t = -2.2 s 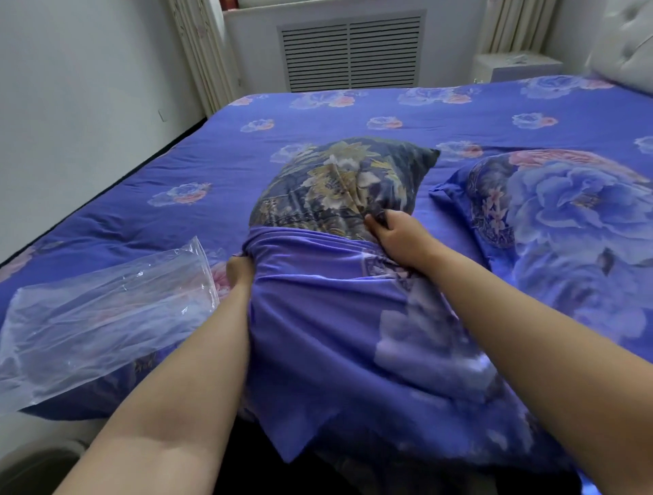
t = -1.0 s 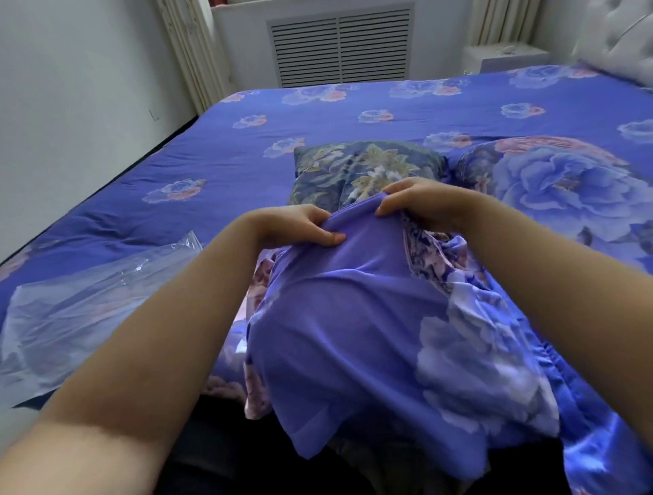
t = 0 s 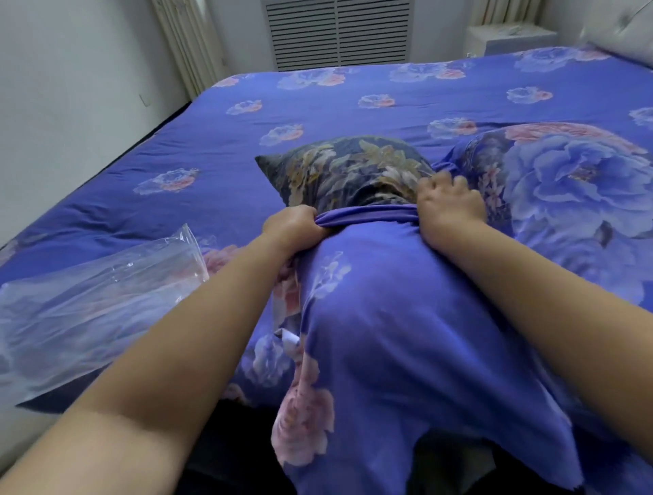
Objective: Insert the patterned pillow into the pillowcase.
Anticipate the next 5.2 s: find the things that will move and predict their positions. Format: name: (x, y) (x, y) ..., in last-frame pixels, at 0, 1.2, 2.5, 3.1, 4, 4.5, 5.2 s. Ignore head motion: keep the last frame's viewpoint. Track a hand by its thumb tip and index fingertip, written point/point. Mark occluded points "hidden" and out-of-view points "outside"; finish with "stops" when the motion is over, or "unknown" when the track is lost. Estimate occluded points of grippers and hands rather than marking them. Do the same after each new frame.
dark floral patterned pillow: (352, 178) (347, 230) (349, 223) (347, 218) (347, 220) (360, 205) (370, 226)
purple floral pillowcase: (408, 332) (424, 370) (401, 363) (400, 353) (395, 350) (406, 324) (444, 347)
left hand: (336, 225)/(313, 232) (222, 358)/(227, 375) (291, 330)/(303, 349) (279, 319)/(281, 336) (317, 317)/(317, 323) (321, 278)/(319, 292) (341, 319)/(345, 332)
right hand: (431, 199)/(427, 179) (314, 421)/(335, 412) (318, 336)/(342, 324) (332, 292)/(355, 294) (379, 313)/(395, 306) (394, 262)/(406, 261) (373, 368)/(364, 384)

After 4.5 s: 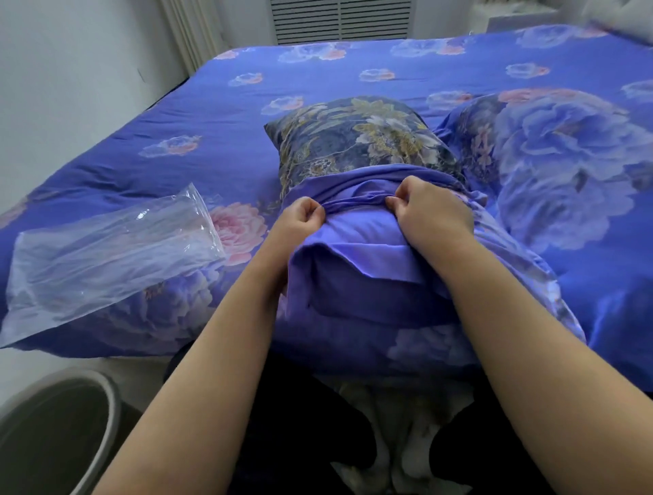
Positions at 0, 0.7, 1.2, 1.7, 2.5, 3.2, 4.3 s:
dark floral patterned pillow: (359, 141) (368, 151) (362, 144) (348, 140) (179, 163) (144, 165) (180, 179)
purple floral pillowcase: (398, 250) (431, 264) (433, 258) (413, 261) (327, 201) (329, 233) (348, 250)
left hand: (323, 210)/(321, 219) (341, 246)/(344, 254) (317, 202)/(317, 212) (284, 172)/(291, 186) (197, 207)/(209, 214) (172, 172)/(173, 179) (374, 163)/(338, 149)
right hand: (389, 195)/(400, 198) (368, 281)/(360, 298) (355, 265)/(348, 269) (357, 296)/(351, 295) (350, 231)/(354, 241) (427, 240)/(432, 266) (395, 333)/(414, 351)

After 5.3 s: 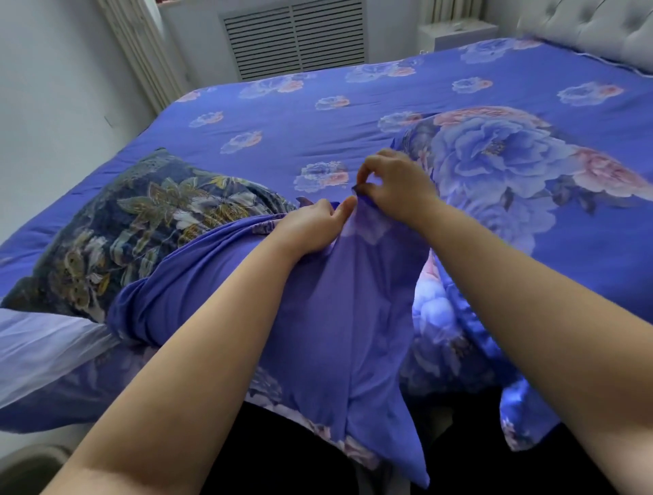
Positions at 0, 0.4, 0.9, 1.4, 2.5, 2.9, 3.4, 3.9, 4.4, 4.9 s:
dark floral patterned pillow: (138, 230) (149, 220) (147, 221) (142, 223) (162, 221) (155, 223) (148, 222) (137, 224) (153, 220) (103, 140)
purple floral pillowcase: (306, 311) (315, 305) (311, 295) (308, 302) (290, 336) (295, 327) (294, 326) (290, 315) (305, 324) (309, 278)
left hand: (350, 203)/(330, 224) (341, 215)/(341, 216) (369, 210)/(356, 207) (361, 190)/(352, 208) (368, 229)/(365, 247) (363, 220)/(349, 235) (362, 225)/(356, 242) (334, 191)/(322, 189) (326, 215)/(317, 229) (174, 156)/(162, 159)
right hand: (356, 186)/(357, 182) (431, 206)/(419, 209) (391, 239)/(389, 241) (400, 231)/(403, 241) (376, 257)/(367, 249) (406, 229)/(406, 254) (370, 244)/(377, 245) (400, 227)/(398, 237) (426, 224)/(412, 240) (440, 163)/(440, 194)

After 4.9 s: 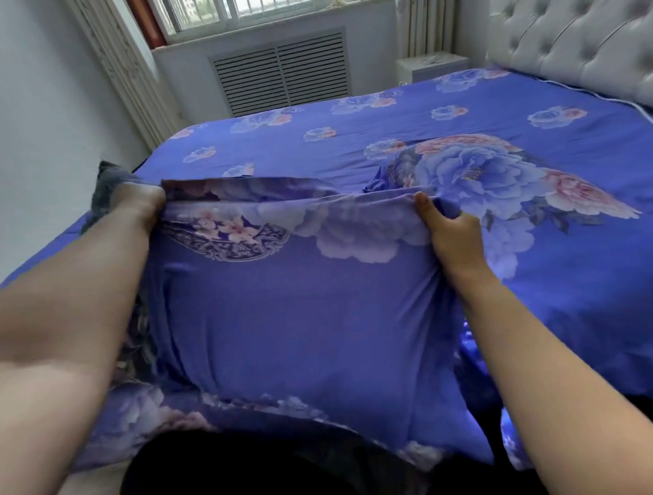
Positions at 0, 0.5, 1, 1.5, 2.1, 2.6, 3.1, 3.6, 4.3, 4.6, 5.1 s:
dark floral patterned pillow: (107, 189) (112, 240) (97, 288) (75, 319) (68, 319) (111, 319) (116, 320) (117, 322) (294, 323) (282, 326) (295, 316)
purple floral pillowcase: (306, 306) (297, 309) (292, 294) (269, 293) (272, 275) (302, 286) (307, 271) (324, 266) (274, 181) (252, 207) (256, 200)
left hand: (172, 196)/(160, 199) (200, 204)/(192, 217) (206, 217)/(197, 242) (146, 262)/(143, 270) (144, 236)/(145, 236) (182, 271)/(188, 292) (183, 281)/(185, 294) (186, 274)/(180, 276) (272, 233)/(269, 244) (243, 250)/(215, 245) (229, 263)/(217, 275)
right hand: (422, 193)/(423, 222) (403, 188)/(409, 204) (339, 219)/(387, 209) (359, 261)/(390, 263) (332, 227)/(365, 222) (368, 252)/(410, 260) (403, 217)/(421, 210) (293, 276)/(287, 310) (314, 182)/(341, 199) (282, 263)/(308, 227) (308, 191)/(310, 182)

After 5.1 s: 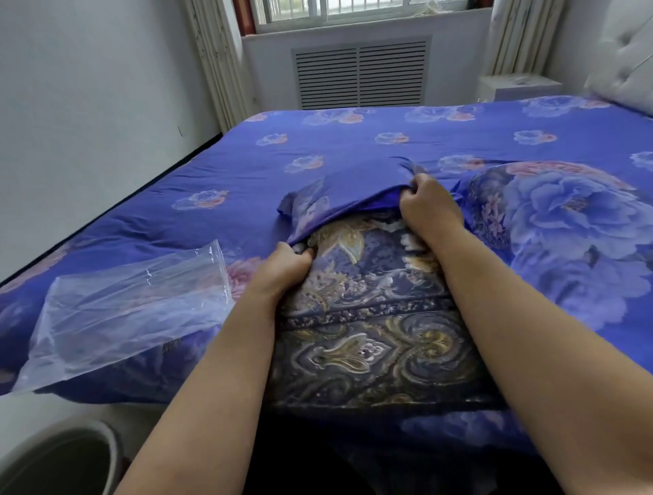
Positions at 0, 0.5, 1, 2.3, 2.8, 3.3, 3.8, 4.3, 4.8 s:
dark floral patterned pillow: (367, 311) (374, 373) (388, 377) (420, 312) (407, 308) (380, 299) (371, 328) (387, 356) (404, 363)
purple floral pillowcase: (352, 191) (375, 218) (357, 239) (368, 165) (379, 169) (357, 189) (324, 215) (360, 215) (353, 238)
left hand: (313, 247)/(296, 256) (310, 257)/(317, 244) (313, 309)/(323, 286) (417, 206)/(415, 186) (353, 278)/(355, 296) (293, 233)/(294, 227) (352, 267)/(340, 272) (344, 278)/(336, 244) (364, 309)/(353, 310)
right hand: (408, 192)/(409, 183) (384, 285)/(380, 279) (438, 268)/(431, 248) (412, 198)/(409, 189) (406, 208)/(411, 202) (455, 268)/(449, 263) (380, 247)/(398, 178) (372, 302)/(394, 304) (472, 278)/(461, 260)

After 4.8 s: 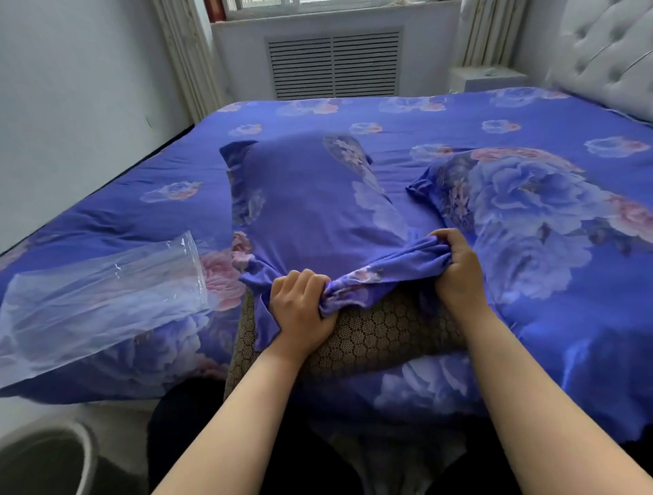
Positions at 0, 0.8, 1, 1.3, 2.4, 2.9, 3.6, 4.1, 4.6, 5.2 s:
dark floral patterned pillow: (372, 337) (364, 361) hidden hidden (318, 365) (328, 336) (309, 386) (318, 372) (335, 385) (315, 412)
purple floral pillowcase: (321, 219) (334, 245) (329, 259) (329, 255) (329, 209) (310, 220) (353, 257) (347, 246) (347, 242) (349, 254)
left hand: (334, 288)/(324, 290) (332, 307)/(300, 345) (318, 319)/(300, 334) (286, 311)/(263, 278) (302, 266)/(302, 261) (284, 248)/(285, 242) (324, 238)/(328, 256) (320, 224)/(312, 224) (332, 213)/(322, 218) (323, 235)/(310, 265)
right hand: (434, 254)/(424, 238) (412, 308)/(410, 320) (371, 368)/(379, 364) (318, 328)/(310, 279) (323, 272)/(326, 274) (358, 230)/(352, 225) (344, 230)/(361, 215) (361, 232)/(369, 229) (366, 237)/(366, 239) (344, 237)/(356, 249)

